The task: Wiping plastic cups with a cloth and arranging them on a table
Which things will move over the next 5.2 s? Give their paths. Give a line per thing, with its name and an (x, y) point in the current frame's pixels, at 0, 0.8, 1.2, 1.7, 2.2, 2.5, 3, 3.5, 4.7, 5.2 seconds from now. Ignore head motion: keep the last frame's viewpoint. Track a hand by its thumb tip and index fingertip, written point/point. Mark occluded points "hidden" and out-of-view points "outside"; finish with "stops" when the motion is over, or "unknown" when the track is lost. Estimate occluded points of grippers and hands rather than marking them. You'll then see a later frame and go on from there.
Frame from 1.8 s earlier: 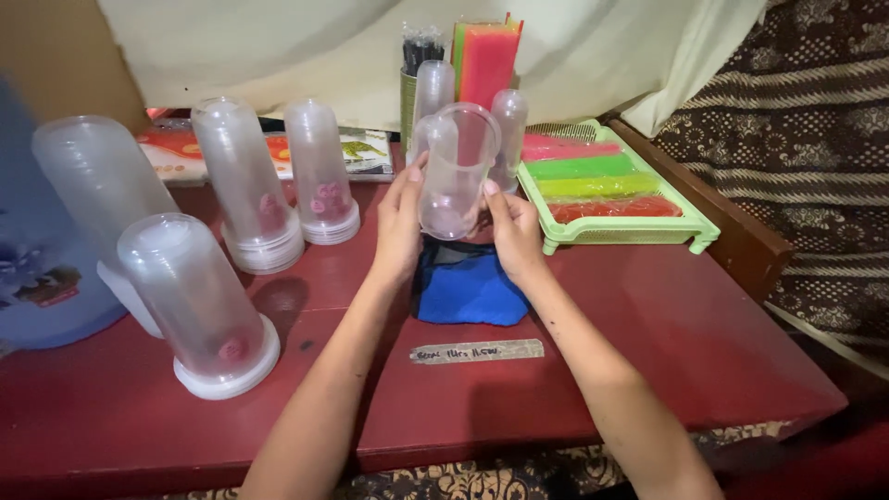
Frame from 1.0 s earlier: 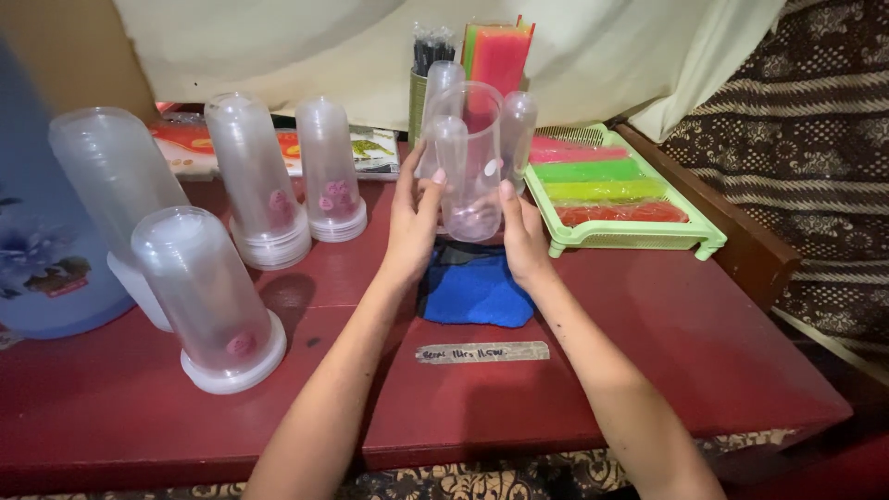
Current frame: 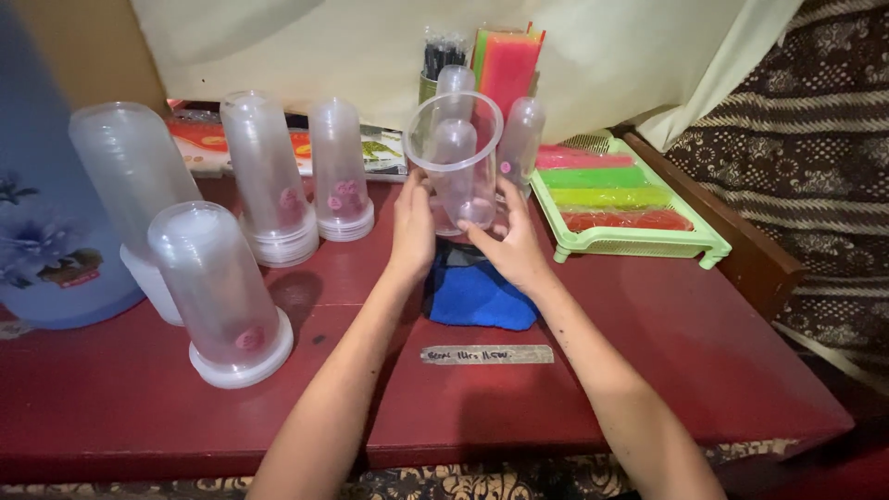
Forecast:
clear plastic cup with round sticker: (461, 162) (464, 157) (467, 160) (467, 156) (469, 158) (472, 154) (477, 142) (496, 139) (502, 171) (490, 181)
left hand: (428, 183)/(447, 170) (444, 193)/(455, 171) (450, 196)/(470, 196) (451, 203)/(470, 202) (454, 205)/(471, 205) (453, 206)/(462, 187) (456, 206)/(459, 169) (459, 201)/(464, 154) (451, 189)/(431, 136) (454, 181)/(440, 125)
right hand: (460, 225)/(484, 177) (479, 200)/(530, 152) (489, 192)/(545, 144) (494, 188)/(552, 142) (497, 186)/(552, 142) (502, 184)/(546, 144) (506, 182)/(529, 153) (509, 181)/(508, 167) (477, 191)/(475, 228) (504, 179)/(473, 223)

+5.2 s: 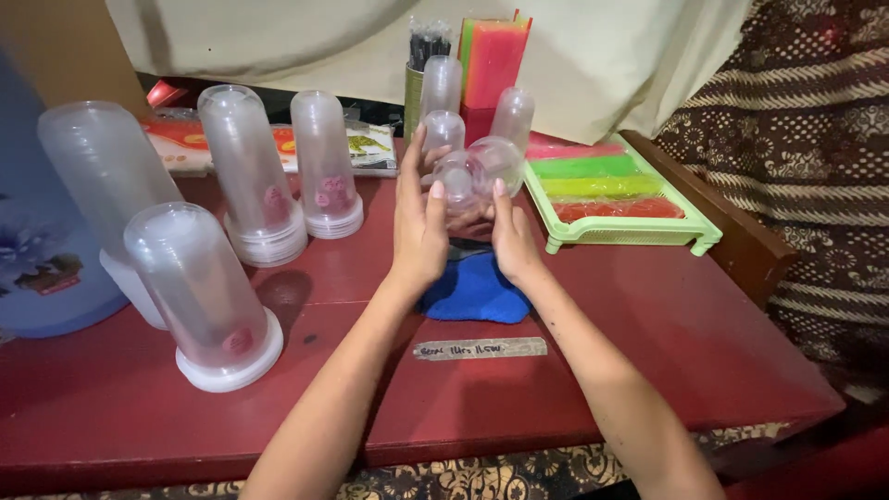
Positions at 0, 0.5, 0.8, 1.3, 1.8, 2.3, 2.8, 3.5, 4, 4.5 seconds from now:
clear plastic cup with round sticker: (475, 178) (464, 185) (461, 188) (435, 185) (443, 198) (461, 190) (472, 180) (480, 152) (493, 129) (469, 124)
left hand: (437, 179)/(421, 122) (439, 189)/(416, 125) (454, 194)/(426, 126) (486, 216)/(473, 144) (470, 203)/(472, 154) (478, 198)/(437, 146) (484, 201)/(433, 144) (482, 203)/(431, 158) (492, 208)/(442, 172) (483, 214)/(435, 156)
right hand: (489, 175)/(460, 221) (493, 182)/(441, 212) (491, 187)/(449, 227) (500, 196)/(465, 233) (499, 187)/(475, 223) (488, 189)/(476, 232) (502, 181)/(486, 218) (501, 184)/(496, 205) (507, 185)/(508, 177) (485, 190)/(506, 141)

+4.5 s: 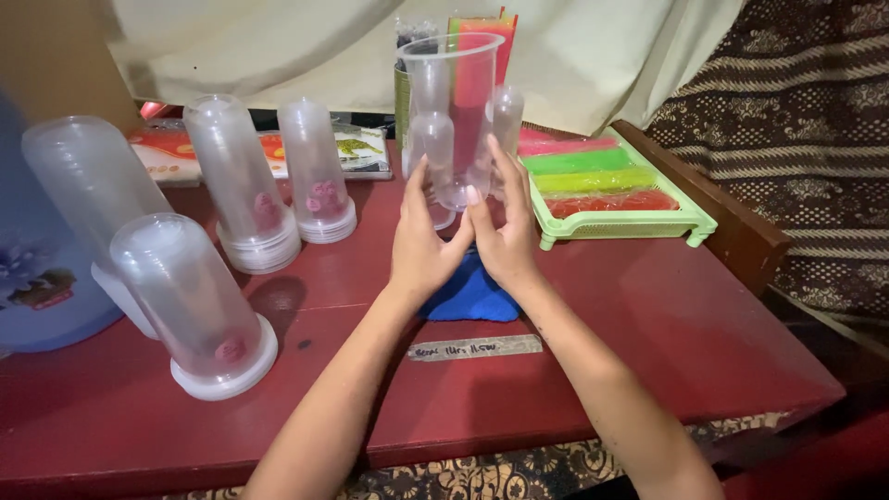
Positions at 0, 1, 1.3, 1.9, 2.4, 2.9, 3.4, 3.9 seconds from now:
clear plastic cup with round sticker: (454, 124) (456, 124) (471, 122) (445, 118) (423, 149) (427, 166) (455, 180) (496, 155)
left hand: (474, 214)/(422, 157) (474, 215)/(424, 160) (473, 213)/(424, 154) (451, 213)/(409, 151) (445, 178)/(398, 153) (466, 191)/(404, 163) (483, 209)/(434, 168) (422, 203)/(416, 173)
right hand: (473, 189)/(492, 140) (470, 189)/(492, 136) (468, 193)/(504, 139) (456, 191)/(492, 138) (457, 196)/(480, 139) (497, 167)/(487, 160) (506, 163)/(496, 165) (531, 149)/(578, 145)

